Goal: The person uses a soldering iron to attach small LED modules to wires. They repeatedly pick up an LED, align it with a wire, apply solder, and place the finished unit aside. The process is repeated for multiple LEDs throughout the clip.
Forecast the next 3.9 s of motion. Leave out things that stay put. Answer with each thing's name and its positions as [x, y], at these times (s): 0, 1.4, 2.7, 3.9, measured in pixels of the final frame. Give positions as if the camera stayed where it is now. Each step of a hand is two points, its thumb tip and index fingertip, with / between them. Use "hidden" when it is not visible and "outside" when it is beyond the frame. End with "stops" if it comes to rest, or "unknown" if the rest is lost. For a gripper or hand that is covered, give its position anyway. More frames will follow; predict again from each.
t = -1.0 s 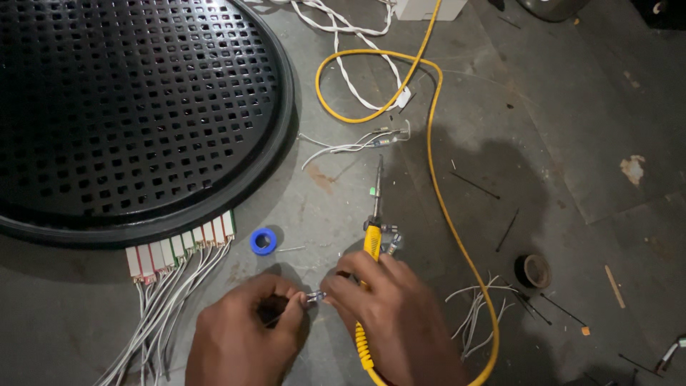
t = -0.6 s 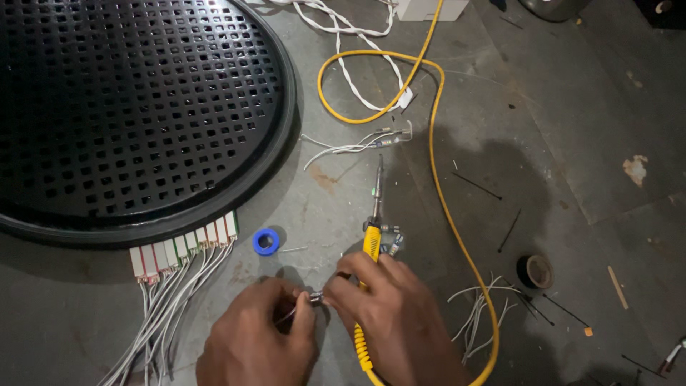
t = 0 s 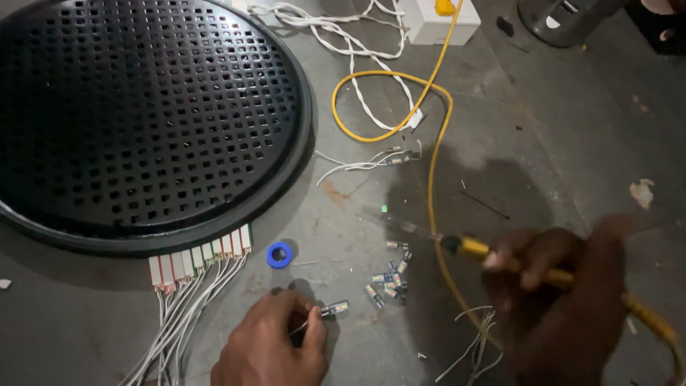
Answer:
yellow soldering iron: [502, 258] [440, 253] [437, 289] [416, 301]
right hand: [634, 225]/[541, 270] [484, 212]/[471, 242] [455, 265]/[450, 268] [413, 281]/[416, 283]

